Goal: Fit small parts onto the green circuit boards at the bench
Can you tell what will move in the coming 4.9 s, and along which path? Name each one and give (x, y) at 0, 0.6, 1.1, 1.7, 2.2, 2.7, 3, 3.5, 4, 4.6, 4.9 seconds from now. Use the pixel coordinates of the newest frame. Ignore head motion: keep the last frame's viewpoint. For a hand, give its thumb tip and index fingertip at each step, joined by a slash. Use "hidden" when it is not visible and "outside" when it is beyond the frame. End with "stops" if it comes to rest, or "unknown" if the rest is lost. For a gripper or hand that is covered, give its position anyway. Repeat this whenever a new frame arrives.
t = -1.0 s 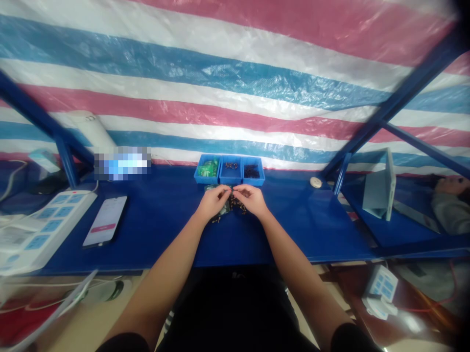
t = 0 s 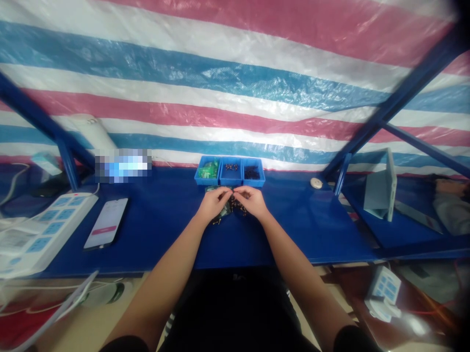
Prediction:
small black component: (234, 192) (233, 192) (234, 192) (233, 193) (234, 192) (248, 180) hidden hidden hidden hidden hidden
small black component: hidden hidden hidden hidden hidden hidden hidden hidden (245, 196) (236, 195) (235, 193)
right hand: (235, 195)/(234, 192) (235, 195)/(233, 192) (236, 195)/(234, 192) (236, 195)/(233, 192) (236, 195)/(234, 192) (248, 180)/(249, 176) (258, 174)/(257, 169) (249, 187)/(245, 186) (247, 198)/(245, 198) (237, 196)/(236, 194) (237, 195)/(235, 192)

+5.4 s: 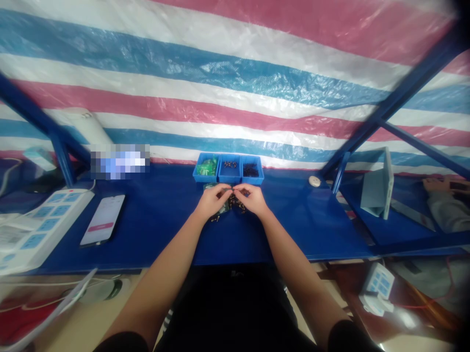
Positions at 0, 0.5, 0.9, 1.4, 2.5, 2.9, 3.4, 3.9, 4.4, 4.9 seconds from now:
small black component: (234, 189) (234, 189) (233, 189) (234, 188) (233, 188) (234, 189) (233, 188) (234, 187) (246, 176) hidden
right hand: (235, 192)/(233, 189) (236, 192)/(234, 189) (235, 192)/(233, 189) (236, 192)/(234, 189) (235, 192)/(233, 188) (235, 192)/(233, 188) (235, 192)/(233, 189) (235, 191)/(234, 188) (249, 175)/(250, 170) (242, 199)/(242, 197)

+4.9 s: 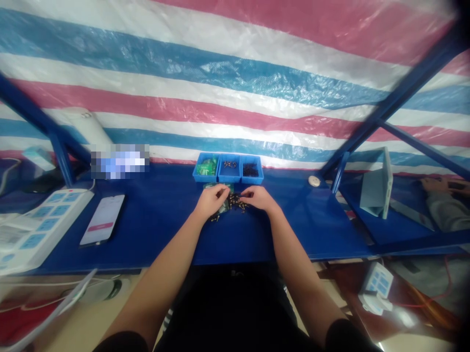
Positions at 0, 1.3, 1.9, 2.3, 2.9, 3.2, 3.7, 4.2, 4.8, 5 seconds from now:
small black component: (240, 197) (233, 191) stops
right hand: (242, 199)/(242, 196) (234, 193)/(233, 192) (233, 193)/(233, 188) stops

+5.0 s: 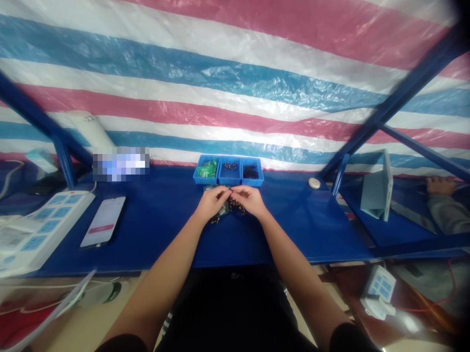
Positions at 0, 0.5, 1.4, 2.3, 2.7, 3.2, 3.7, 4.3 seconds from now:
small black component: hidden hidden hidden (246, 199) (246, 196) (236, 192) stops
right hand: (233, 196)/(232, 190) (233, 195)/(232, 189) (231, 192)/(231, 189) (245, 200)/(245, 196) (249, 199)/(245, 196) (238, 195)/(237, 193) (236, 194)/(235, 191) (235, 194)/(232, 191)

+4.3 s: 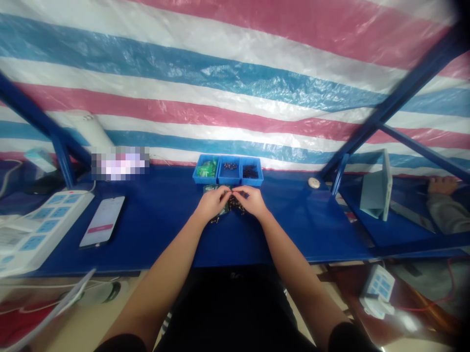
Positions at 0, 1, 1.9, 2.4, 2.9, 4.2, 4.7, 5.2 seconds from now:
small black component: (233, 191) (233, 192) (232, 191) (232, 190) (233, 191) (234, 188) (249, 182) hidden
right hand: (235, 194)/(232, 191) (234, 194)/(233, 190) (235, 193)/(233, 190) (235, 193)/(233, 191) (235, 193)/(234, 190) (236, 192)/(235, 188) (248, 181)/(249, 178) (252, 200)/(251, 196)

